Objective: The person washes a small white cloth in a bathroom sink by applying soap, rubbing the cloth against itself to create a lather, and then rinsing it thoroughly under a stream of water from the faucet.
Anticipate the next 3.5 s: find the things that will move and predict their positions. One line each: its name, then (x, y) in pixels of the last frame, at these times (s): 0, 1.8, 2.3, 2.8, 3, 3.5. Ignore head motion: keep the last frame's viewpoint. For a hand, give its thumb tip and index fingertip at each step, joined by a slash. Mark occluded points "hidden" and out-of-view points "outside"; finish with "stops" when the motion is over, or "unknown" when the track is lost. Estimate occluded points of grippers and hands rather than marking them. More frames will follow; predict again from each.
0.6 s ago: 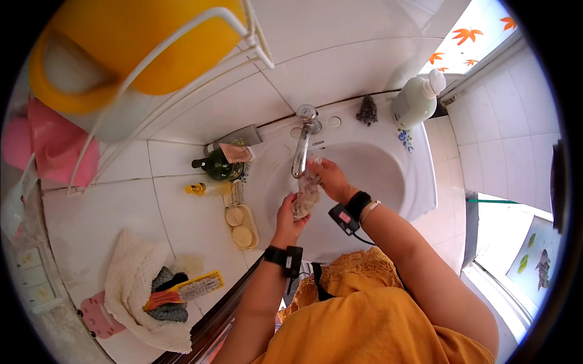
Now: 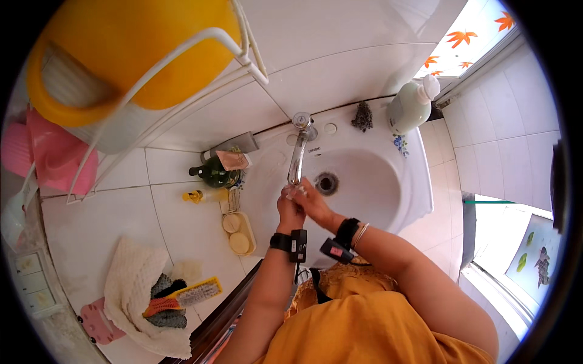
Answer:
small white cloth: (292, 192) (307, 199) (306, 221) (297, 226) (297, 226) (295, 211)
left hand: (288, 185)/(298, 184) (296, 185)/(305, 187) (291, 215)/(301, 217) (283, 219)/(293, 219) (283, 219)/(292, 219) (281, 201)/(291, 201)
right hand: (295, 185)/(297, 181) (301, 175)/(305, 168) (286, 127)/(291, 118) (323, 126)/(319, 122) (304, 171)/(298, 172) (315, 150)/(313, 138)

